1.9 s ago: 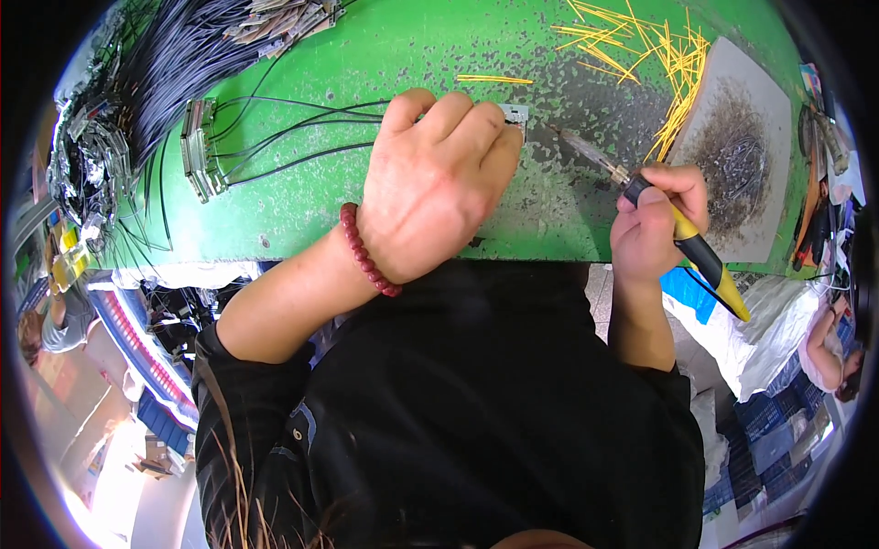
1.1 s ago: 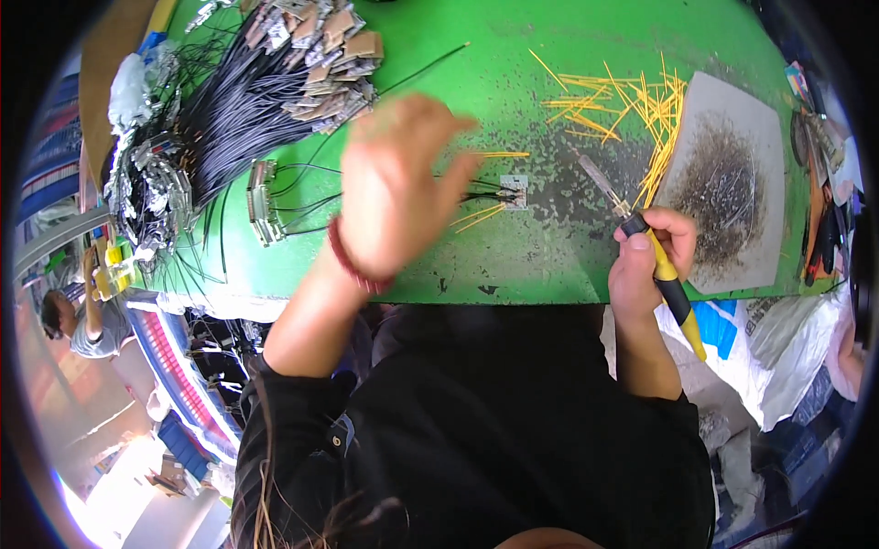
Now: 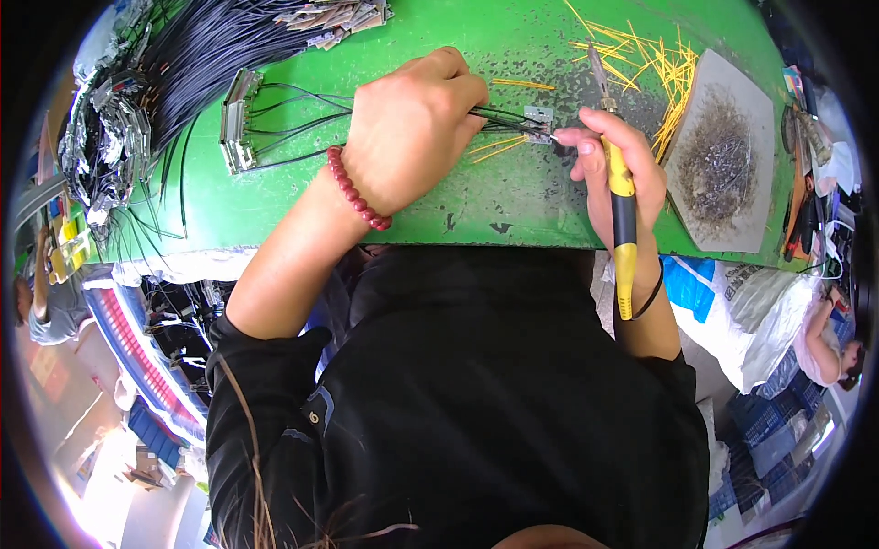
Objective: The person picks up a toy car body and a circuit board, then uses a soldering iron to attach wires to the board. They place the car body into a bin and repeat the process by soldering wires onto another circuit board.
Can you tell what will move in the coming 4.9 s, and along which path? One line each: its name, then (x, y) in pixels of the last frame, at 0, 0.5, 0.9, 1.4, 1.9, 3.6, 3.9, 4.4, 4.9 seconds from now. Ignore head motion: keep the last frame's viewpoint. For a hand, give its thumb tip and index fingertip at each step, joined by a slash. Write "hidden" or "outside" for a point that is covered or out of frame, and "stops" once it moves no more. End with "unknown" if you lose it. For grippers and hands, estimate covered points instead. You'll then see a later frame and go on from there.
yellow and black soldering iron: (619, 181) (612, 181) (596, 175) (646, 146) (636, 151) (625, 179) (621, 178) (621, 179) (609, 164)
black wire with bare tip: (492, 113) (495, 120) (480, 101) (458, 65) (497, 119) (490, 148) (501, 155) (494, 146) (495, 146)
left hand: (472, 116)/(475, 103) (469, 119)/(473, 109) (467, 102)/(464, 95) (447, 70)/(439, 65) (514, 135)/(507, 121) (516, 139)/(506, 137) (518, 147)/(512, 142) stops
right hand: (581, 140)/(584, 108) (570, 142)/(574, 116) (561, 142)/(561, 113) (565, 109)/(601, 51) (545, 117)/(565, 59) (559, 144)/(580, 103) (557, 137)/(576, 100) (556, 136)/(573, 94) (537, 140)/(553, 89)

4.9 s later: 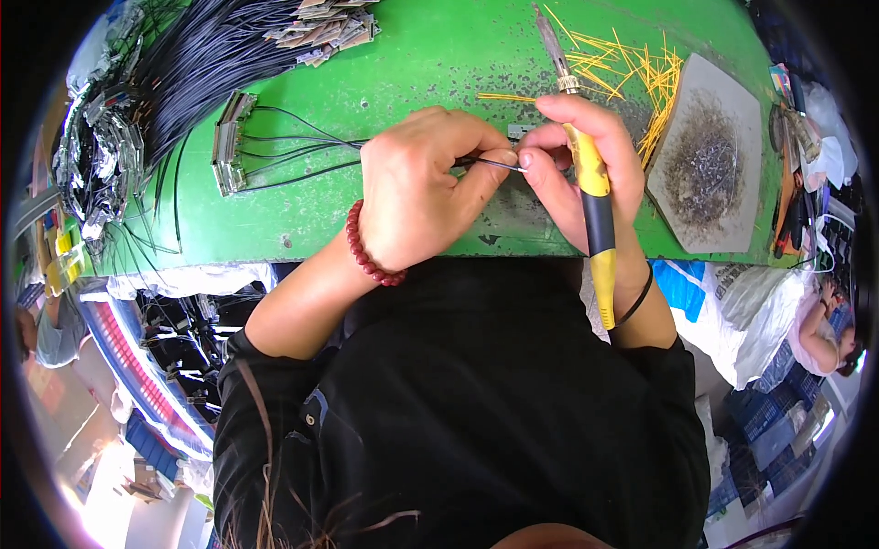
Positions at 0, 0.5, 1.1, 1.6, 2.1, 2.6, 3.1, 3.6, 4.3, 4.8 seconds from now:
yellow and black soldering iron: (591, 176) (548, 152) (569, 183) (702, 256) (737, 280) (737, 277) (672, 242) (637, 229) (637, 225) (644, 225)
small circuit board with wires: (521, 135) (515, 152) (520, 148) (523, 149) (509, 147) (509, 148) (520, 148) stops
black wire with bare tip: (481, 161) (481, 183) (501, 174) (504, 171) (480, 166) (480, 169) (505, 171) (513, 173) (511, 172) (504, 174)
left hand: (501, 161)/(497, 153) (487, 167)/(488, 161) (501, 160)/(504, 156) (497, 156)/(503, 156) (484, 157)/(487, 156) (481, 158)/(485, 156) (497, 159)/(500, 157) stops
right hand: (521, 154)/(535, 105) (538, 140)/(504, 121) (544, 166)/(538, 129) (708, 254)/(690, 208) (734, 251)/(734, 246) (734, 249)/(734, 244) (662, 223)/(661, 214) (604, 212)/(614, 198) (610, 210)/(616, 196) (617, 206)/(620, 193)

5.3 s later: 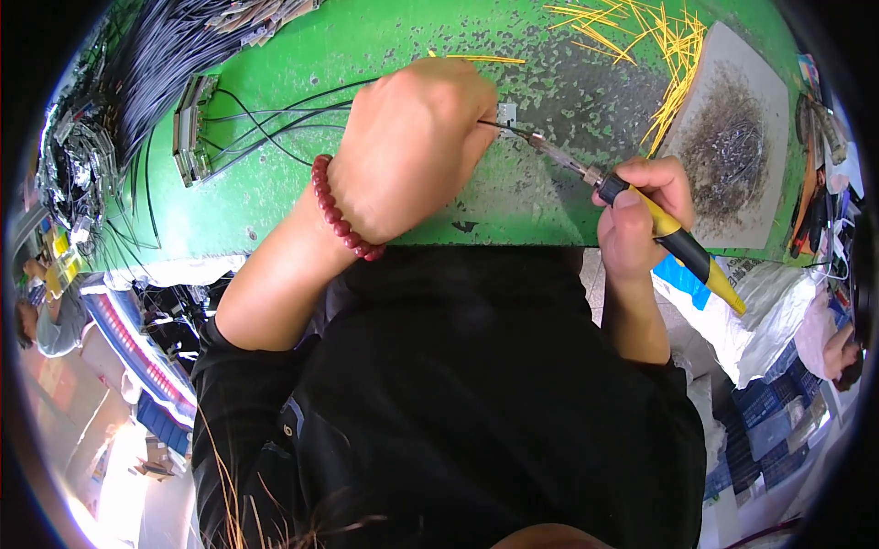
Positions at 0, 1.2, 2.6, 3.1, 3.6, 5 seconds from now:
yellow and black soldering iron: (654, 220) (654, 215) (606, 168) (580, 150) (673, 218) (659, 210)
black wire with bare tip: (492, 125) (525, 117) (514, 123) (512, 117) (488, 113) (504, 111)
left hand: (473, 122)/(472, 116) (486, 120)/(475, 109) (497, 119)/(487, 111) stops
right hand: (620, 189)/(626, 175) (625, 189)/(628, 168) (546, 128)/(560, 92) (534, 118)/(545, 81) (665, 195)/(636, 137) (626, 186)/(637, 166)

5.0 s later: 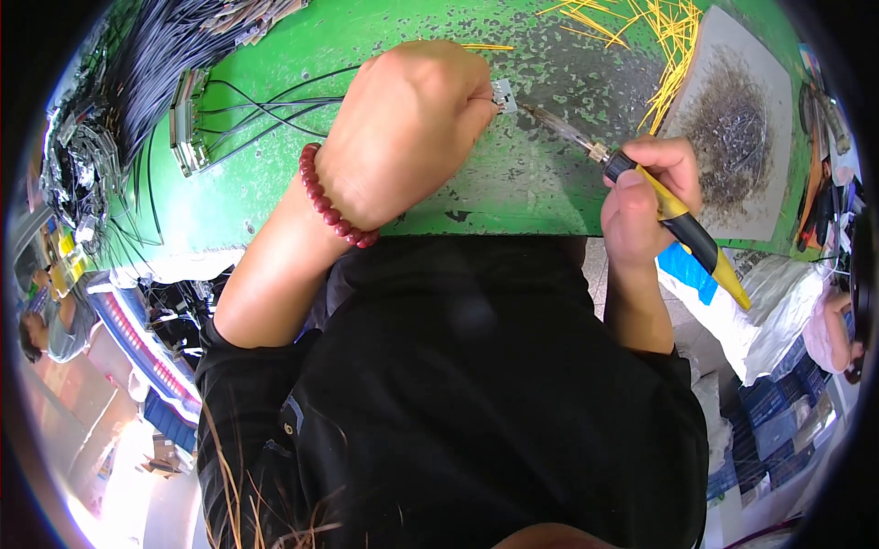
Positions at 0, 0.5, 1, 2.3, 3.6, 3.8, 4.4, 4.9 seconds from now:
yellow and black soldering iron: (657, 196) (653, 192) (644, 185) (662, 199) (638, 17) outside (630, 153) (629, 179)
black toy car body: hidden hidden hidden hidden (412, 17) outside outside (386, 19)
left hand: (486, 103)/(470, 99) (484, 88)/(465, 86) (482, 85)/(465, 85) outside (331, 32)/outside (359, 22)/outside (504, 120)/(497, 111) (511, 115)/(500, 110)
right hand: (621, 172)/(633, 152) (613, 168)/(626, 148) (601, 160)/(617, 142) (621, 144)/(626, 121) outside unknown

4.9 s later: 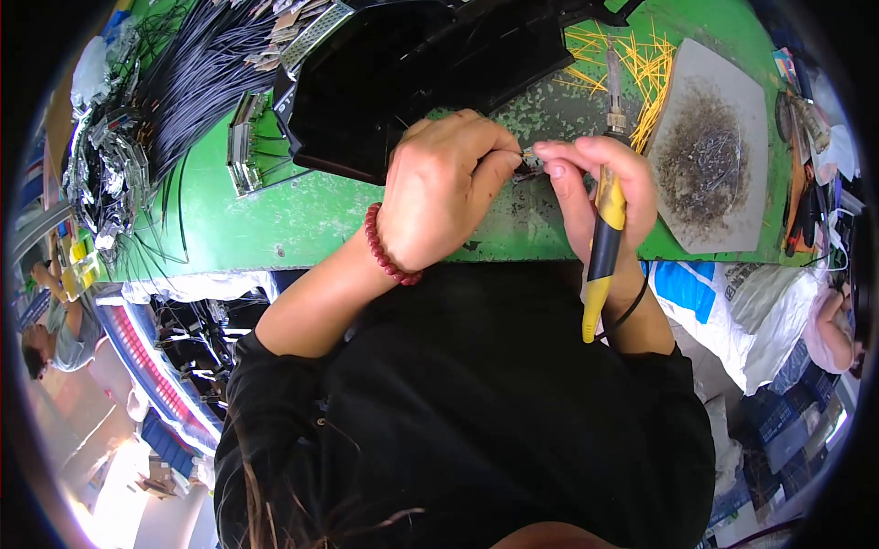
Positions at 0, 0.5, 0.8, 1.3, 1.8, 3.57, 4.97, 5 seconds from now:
yellow and black soldering iron: (608, 203) (602, 196) (605, 201) (600, 208) (607, 194) (597, 190) (565, 189) (565, 189)
right hand: (553, 160)/(580, 134) (541, 160)/(561, 132) (547, 161)/(563, 139) (552, 177)/(567, 157) (543, 163)/(568, 128) (543, 157)/(557, 124) (529, 172)/(533, 129) (528, 172)/(533, 129)

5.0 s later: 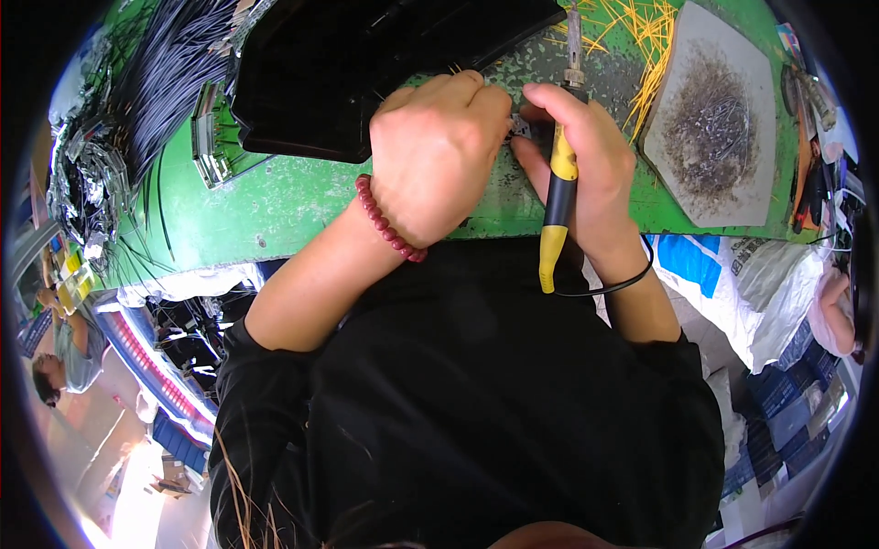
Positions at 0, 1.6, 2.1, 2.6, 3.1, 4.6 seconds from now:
yellow and black soldering iron: (564, 158) (743, 259) (731, 250) (645, 203) (647, 202) (633, 181)
right hand: (524, 140)/(527, 92) (736, 234)/(744, 225) (728, 225)/(730, 209) (609, 182)/(615, 162) (615, 181)/(621, 162) (590, 168)/(615, 123)

